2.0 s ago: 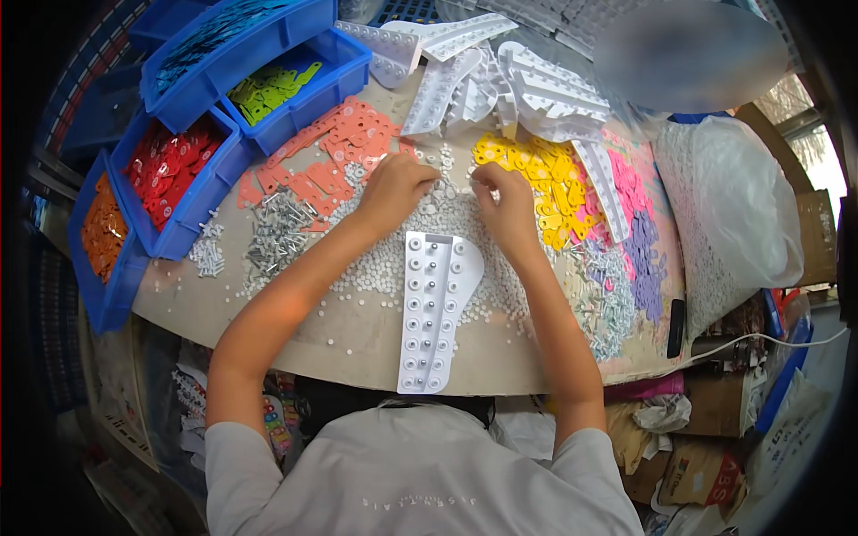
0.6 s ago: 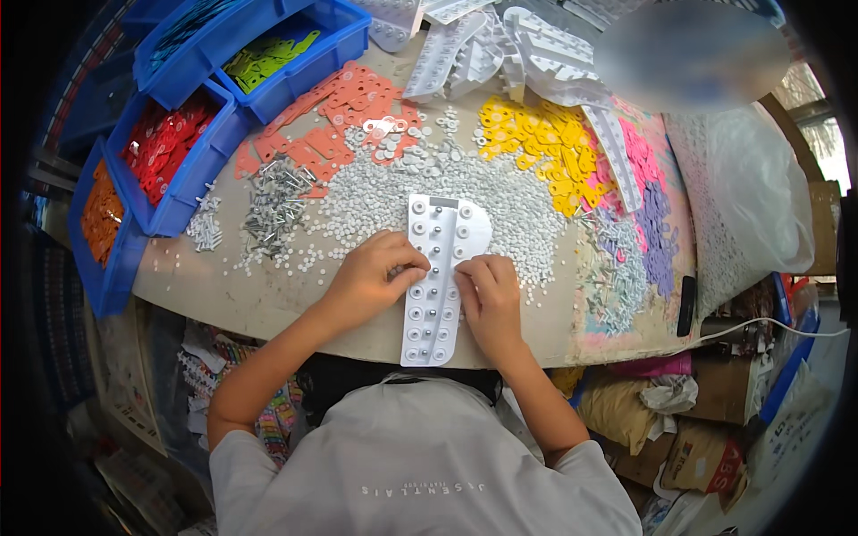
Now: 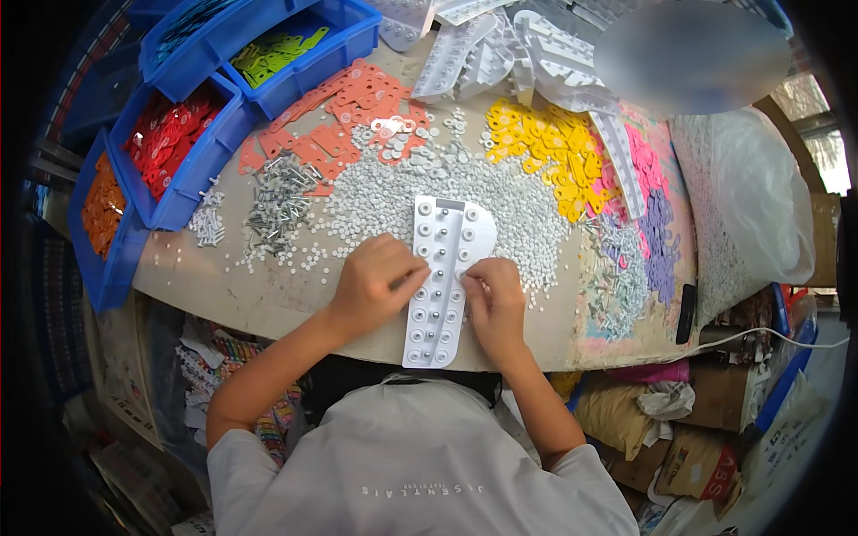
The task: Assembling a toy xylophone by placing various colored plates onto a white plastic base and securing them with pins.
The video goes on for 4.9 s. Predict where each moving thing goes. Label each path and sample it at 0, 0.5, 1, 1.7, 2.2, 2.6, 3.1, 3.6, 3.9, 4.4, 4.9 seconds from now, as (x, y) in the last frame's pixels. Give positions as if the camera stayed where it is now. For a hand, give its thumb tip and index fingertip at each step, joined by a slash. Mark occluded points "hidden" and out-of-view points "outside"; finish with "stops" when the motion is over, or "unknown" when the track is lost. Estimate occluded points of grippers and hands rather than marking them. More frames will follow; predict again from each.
white washer: hidden hidden (413, 183) (424, 292) stops
white washer: hidden hidden (498, 164) (457, 294) stops
white washer: hidden hidden hidden hidden hidden hidden hidden hidden (430, 270) (425, 315) (419, 314)
white washer: hidden hidden hidden hidden hidden hidden hidden hidden (498, 181) (451, 316) (451, 314)
left hand: (417, 268)/(417, 264) (398, 164)/(392, 157) (401, 193)/(401, 186) (424, 298)/(420, 289) (419, 302)/(418, 292) (420, 293)/(418, 280) (397, 144)/(399, 138) (404, 154)/(398, 147) (420, 274)/(420, 266) (420, 321)/(421, 314) (417, 323)/(415, 314)
right hand: (469, 280)/(474, 275) (496, 184)/(498, 174) (496, 174)/(501, 170) (462, 302)/(461, 293) (455, 305)/(458, 293) (460, 303)/(462, 294) (516, 213)/(517, 207) (488, 146)/(494, 144) (501, 197)/(504, 193) (457, 323)/(457, 315) (455, 324)/(455, 313)

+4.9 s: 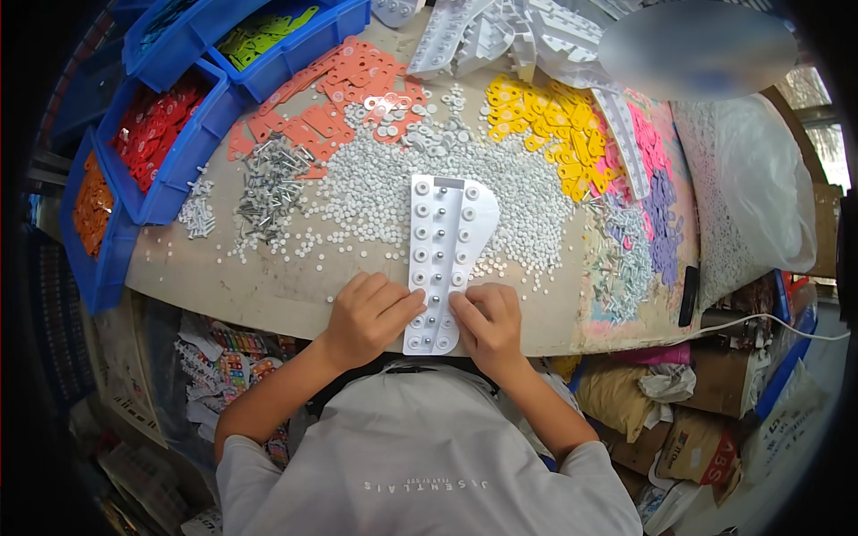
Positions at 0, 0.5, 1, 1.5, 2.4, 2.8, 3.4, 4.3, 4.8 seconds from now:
white washer: hidden hidden (416, 121) (427, 323) (418, 320) stops
white washer: hidden hidden (489, 106) (453, 321) (447, 320) (442, 320) (447, 322) stops
white washer: hidden hidden hidden hidden hidden hidden hidden (368, 292) (377, 320)
left hand: (418, 308)/(416, 299) (383, 161)/(386, 150) (408, 143)/(405, 139) (420, 331)/(420, 324) (410, 332)/(415, 317) (411, 320)/(413, 311) (386, 128)/(388, 119) (360, 296)/(364, 288) (372, 326)/(374, 315)
right hand: (457, 309)/(456, 297) (503, 183)/(504, 172) (490, 114)/(491, 109) (464, 326)/(462, 319) (457, 333)/(451, 319) (453, 339)/(441, 318) (491, 308)/(490, 300) (460, 329)/(452, 316) (482, 279)/(482, 272)

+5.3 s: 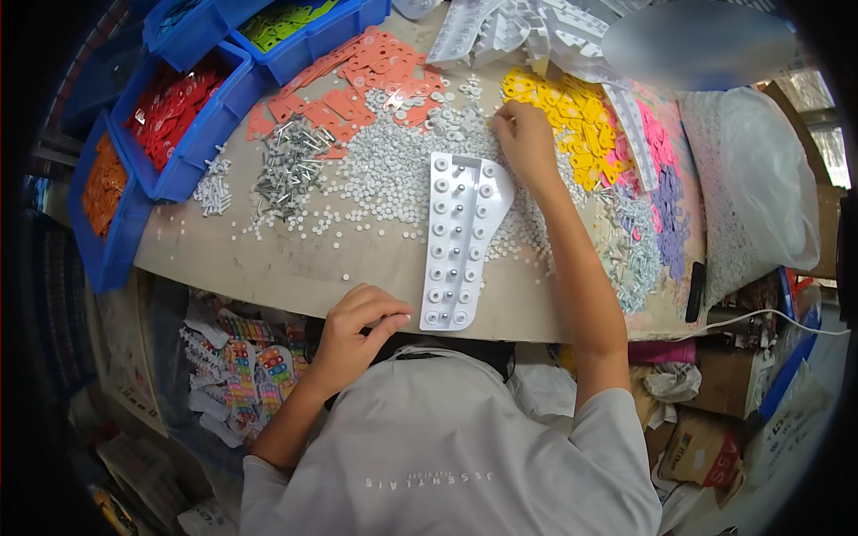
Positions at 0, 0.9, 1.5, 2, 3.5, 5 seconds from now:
white washer: (408, 318) (433, 317) stops
white washer: (497, 114) (462, 317) stops
left hand: (403, 320)/(404, 312) (430, 324)/(428, 314) (433, 322)/(432, 315) (304, 237)/(293, 207) (139, 202)/(138, 209) (135, 231)/(136, 231)
right hand: (496, 124)/(501, 124) (470, 320)/(475, 317) (473, 327)/(469, 316) (519, 237)/(521, 227) (167, 110)/(176, 105) (533, 267)/(538, 266)

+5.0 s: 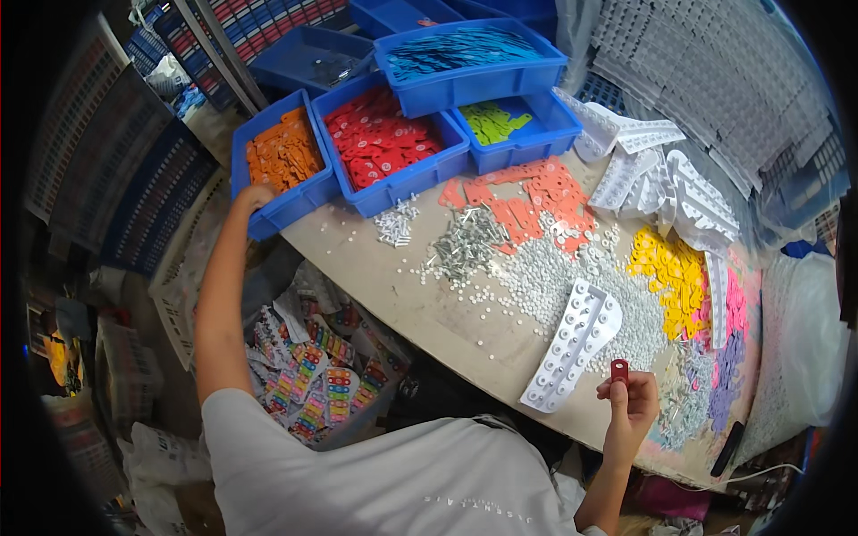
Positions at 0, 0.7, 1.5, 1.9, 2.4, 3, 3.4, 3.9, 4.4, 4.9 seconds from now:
red plate: (619, 374) (614, 344) (576, 307) (581, 311) (582, 310) stops
orange plate: hidden (441, 199) (569, 278) (599, 295) (590, 295) stops
left hand: (285, 205)/(284, 205) (410, 194)/(413, 208) (550, 278)/(549, 279) (583, 290)/(579, 285) (580, 294)/(578, 284) (464, 47)/(457, 32) (437, 90)/(437, 89) (436, 92)/(436, 94) (439, 92)/(436, 97) (442, 73)/(431, 83)
right hand: (619, 380)/(621, 381) (619, 355)/(615, 352) (584, 309)/(590, 307) (579, 311)/(617, 286) (580, 309)/(618, 284) (583, 308)/(614, 284) (554, 192)/(563, 171) (491, 118)/(502, 104) (446, 124)/(448, 110) (477, 144)/(469, 133)

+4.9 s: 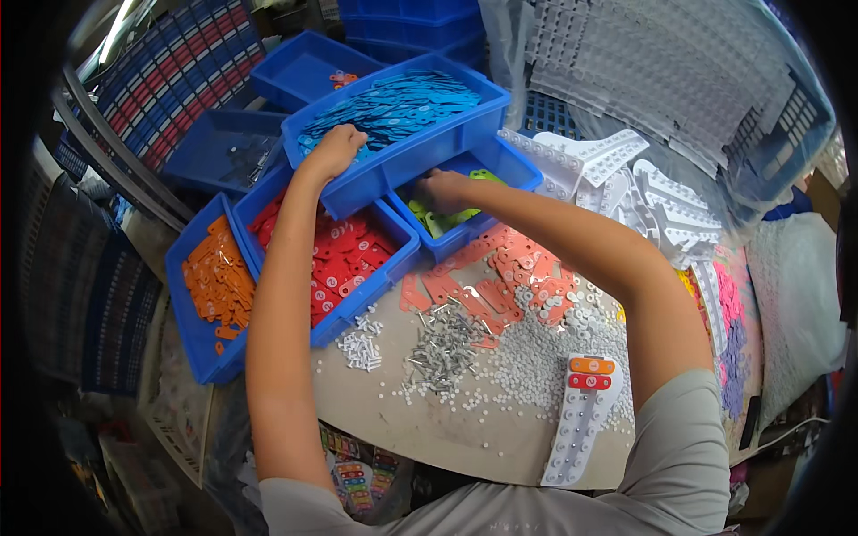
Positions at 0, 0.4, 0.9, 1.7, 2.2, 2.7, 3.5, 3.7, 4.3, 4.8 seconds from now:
blue plate: hidden hidden (333, 113) (567, 386) (580, 390) (590, 396) stops
green plate: hidden hidden (499, 174) (608, 408) (581, 412) (587, 413) stops
yellow plate: hidden hidden hidden hidden hidden hidden hidden hidden (625, 306) (633, 389)
left hand: (369, 138)/(358, 152) (353, 112)/(350, 120) (344, 115)/(354, 109) (538, 379)/(541, 372) (549, 382)/(548, 374) (570, 389)/(571, 381) (492, 264)/(500, 256) (494, 265)/(502, 257) (483, 280)/(482, 268) (489, 283)/(485, 272)
right hand: (425, 208)/(413, 195) (454, 196)/(452, 195) (500, 154)/(493, 161) (604, 411)/(602, 399) (572, 407)/(587, 391) (569, 407)/(608, 375) (617, 383)/(624, 368) (639, 349)/(639, 336) (627, 311)/(633, 306) (638, 380)/(645, 373)

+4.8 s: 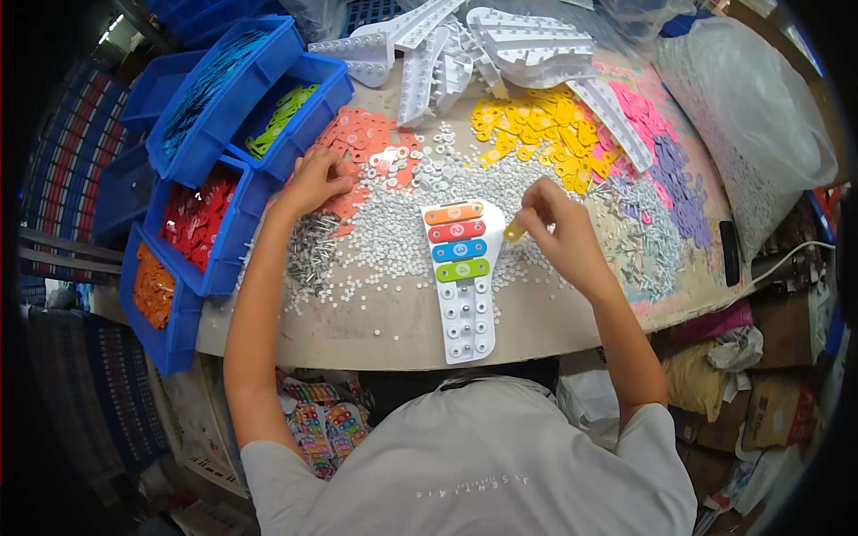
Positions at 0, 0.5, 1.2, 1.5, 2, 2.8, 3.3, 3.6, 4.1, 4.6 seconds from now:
yellow plate: (516, 228) (480, 289) (465, 310) stops
salmon plate: hidden (373, 203) (464, 288) stops
left hand: (347, 183)/(338, 175) (370, 209)/(368, 204) (455, 290)/(447, 281) (461, 291)/(452, 278) (397, 307)/(392, 302) (404, 302)/(403, 301) stops
right hand: (523, 217)/(529, 207) (500, 283)/(501, 278) (474, 308)/(489, 298) (472, 310)/(495, 293) (570, 214)/(567, 205) (603, 160)/(601, 153) (601, 163)/(605, 162) (597, 177)/(602, 174) (595, 185)/(597, 175) (611, 188)/(606, 175)

